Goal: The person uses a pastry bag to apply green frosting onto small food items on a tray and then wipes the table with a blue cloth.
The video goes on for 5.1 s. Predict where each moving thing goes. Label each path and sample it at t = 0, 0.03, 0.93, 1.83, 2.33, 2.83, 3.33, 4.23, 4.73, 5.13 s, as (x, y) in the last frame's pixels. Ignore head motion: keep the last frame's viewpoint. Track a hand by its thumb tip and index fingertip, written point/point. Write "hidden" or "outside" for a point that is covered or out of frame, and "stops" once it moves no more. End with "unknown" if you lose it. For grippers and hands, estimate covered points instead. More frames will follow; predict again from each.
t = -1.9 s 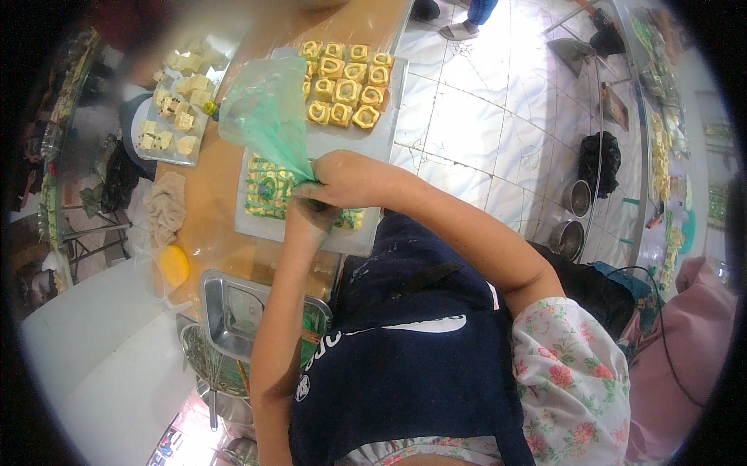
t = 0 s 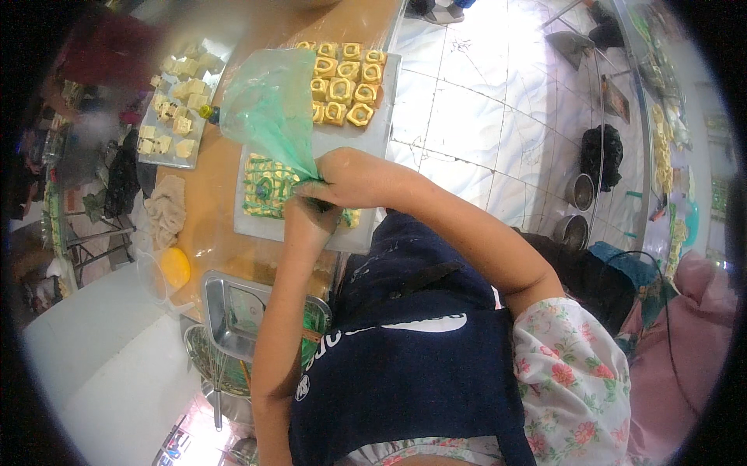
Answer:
green plastic pastry bag: (284, 130) (284, 130) (300, 121) (476, 61) (528, 87) (506, 66) outside outside outside outside
left hand: (338, 199)/(329, 193) (338, 199)/(329, 193) (338, 198)/(328, 189) (225, 213)/(201, 183) (155, 382)/(145, 365) (171, 412)/(160, 397) (188, 409)/(177, 401) (255, 439)/(242, 432) (259, 413)/(244, 409) (265, 394)/(250, 392)
right hand: (302, 191)/(328, 187) (303, 191)/(328, 187) (313, 187)/(331, 182) (415, 79)/(402, 93) (488, 80)/(463, 90) (449, 69)/(441, 79) outside/(418, 12) (377, 19)/(371, 36) (384, 22)/(381, 41) (382, 28)/(380, 45)

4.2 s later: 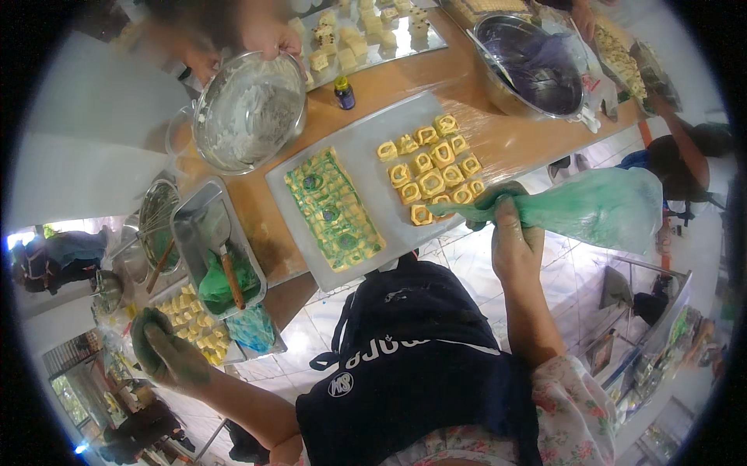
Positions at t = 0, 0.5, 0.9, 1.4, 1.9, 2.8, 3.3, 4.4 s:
green plastic pastry bag: (549, 210) (549, 214) (544, 212) (550, 213) (500, 210) (365, 232) (357, 154) (377, 81)
left hand: (145, 330)/(140, 316) (164, 321)/(157, 307) (180, 317)/(171, 303) (191, 315)/(183, 304) (381, 283)/(370, 252) (302, 252)/(300, 228) (314, 212)/(319, 196) (359, 154)/(365, 149)
right hand: (503, 198)/(487, 198) (504, 204)/(488, 208) (499, 203)/(485, 207) (505, 204)/(491, 206) (445, 215)/(436, 206) (320, 241)/(323, 232) (316, 192)/(326, 180) (347, 131)/(370, 111)

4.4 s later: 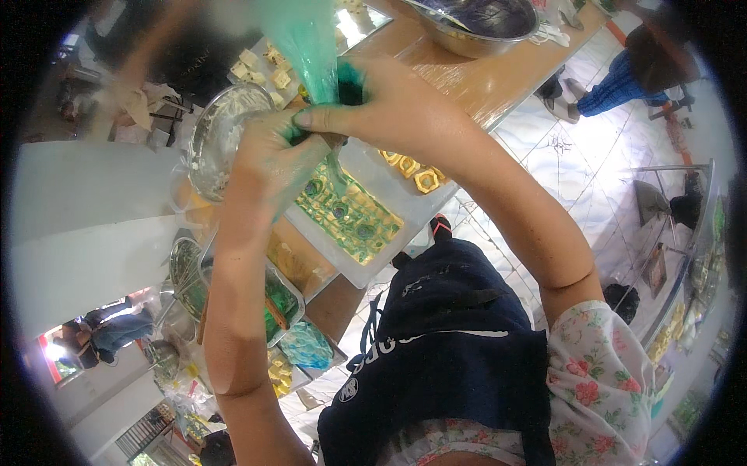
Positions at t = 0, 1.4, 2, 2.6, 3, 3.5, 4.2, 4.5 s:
green plastic pastry bag: (317, 70) (317, 98) (332, 77) (305, 101) (239, 94) (257, 99) (328, 95) (358, 82)
left hand: (329, 140)/(335, 134) (331, 150)/(341, 158) (343, 142)/(349, 150) (311, 158)/(319, 160) (251, 167)/(261, 163) (269, 171)/(281, 176) (345, 166)/(350, 168) (368, 146)/(364, 146)
right hand: (306, 122)/(324, 99) (310, 142)/(309, 127) (318, 111)/(323, 99) (285, 147)/(297, 134) (215, 154)/(232, 142) (234, 143)/(247, 139) (316, 134)/(320, 136) (333, 106)/(338, 117)

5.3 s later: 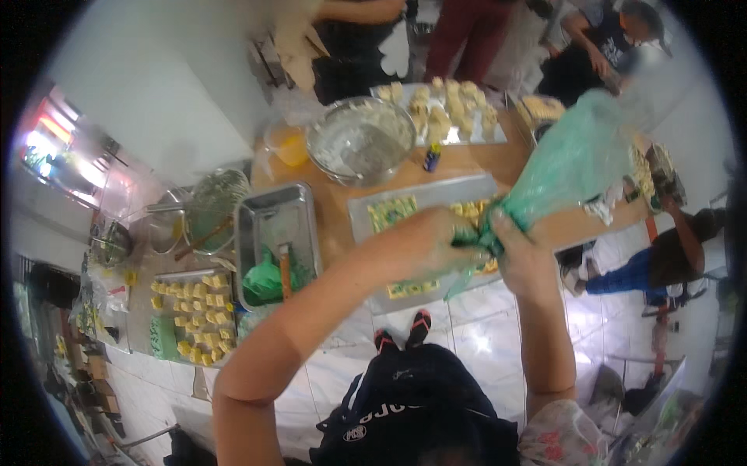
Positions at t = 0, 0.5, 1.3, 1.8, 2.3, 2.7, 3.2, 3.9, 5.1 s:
green plastic pastry bag: (531, 196) (497, 200) (508, 237) (492, 251) (554, 230) (558, 229) (545, 241) (531, 238) (539, 260)
left hand: (479, 257)/(476, 243) (447, 274)/(447, 265) (467, 311)/(456, 312) (466, 319)/(459, 326) (528, 292)/(520, 286) (539, 287)/(530, 283) (524, 298)/(513, 299) (509, 299)/(502, 298) (523, 313)/(512, 310)
right hand: (496, 211)/(490, 204) (451, 230)/(448, 222) (470, 267)/(462, 267) (459, 287)/(455, 281) (532, 254)/(527, 247) (542, 249)/(535, 245) (524, 263)/(519, 261) (508, 264)/(501, 265) (520, 280)/(517, 283)

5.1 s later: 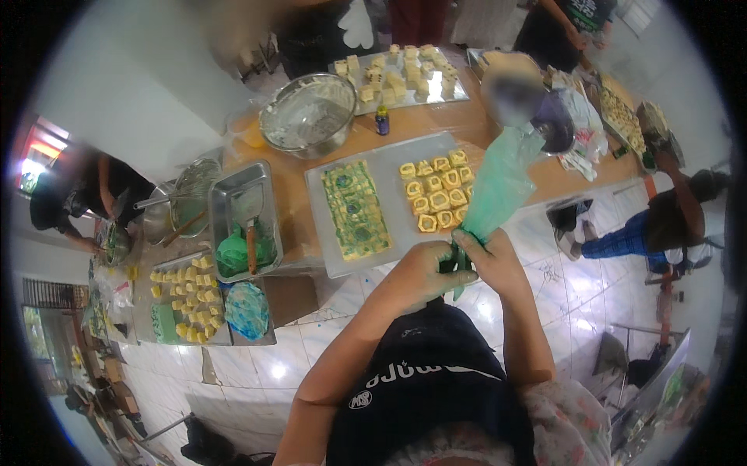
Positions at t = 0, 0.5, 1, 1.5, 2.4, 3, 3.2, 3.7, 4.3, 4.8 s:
green plastic pastry bag: (483, 213) (503, 220) (509, 216) (497, 214) (478, 211) (414, 158) (385, 129) (422, 127) (404, 135) (403, 123)
left hand: (467, 271)/(457, 268) (475, 267)/(475, 266) (482, 266)/(483, 265) (474, 265)/(473, 264) (451, 266)/(452, 266) (401, 219)/(397, 210) (396, 150)/(390, 151) (414, 177)/(406, 174) (387, 181)/(382, 184) (386, 167)/(380, 169)
right hand: (460, 235)/(460, 239) (475, 241)/(478, 241) (481, 239)/(481, 246) (470, 233)/(468, 239) (451, 233)/(450, 238) (391, 198)/(398, 187) (381, 118)/(387, 121) (405, 131)/(399, 143) (383, 146)/(385, 157) (385, 130)/(383, 140)

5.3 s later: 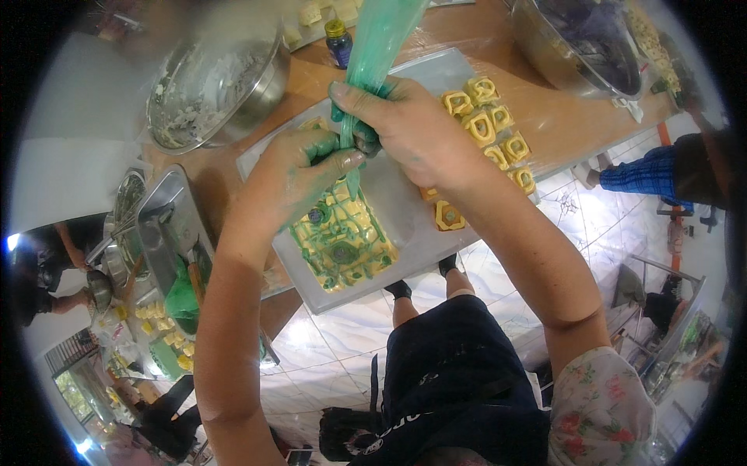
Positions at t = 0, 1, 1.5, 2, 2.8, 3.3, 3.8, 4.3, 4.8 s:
green plastic pastry bag: (369, 68) (358, 78) (356, 81) stops
left hand: (357, 160)/(350, 157) (354, 170)/(350, 161) (349, 174)/(346, 165) (350, 176)/(343, 169) (348, 179)/(342, 169) (347, 179)/(340, 169) (342, 176)/(336, 164) stops
right hand: (336, 88)/(338, 111) (327, 103)/(331, 120) (325, 106)/(330, 124) (325, 106)/(328, 122) (325, 108)/(326, 125) stops

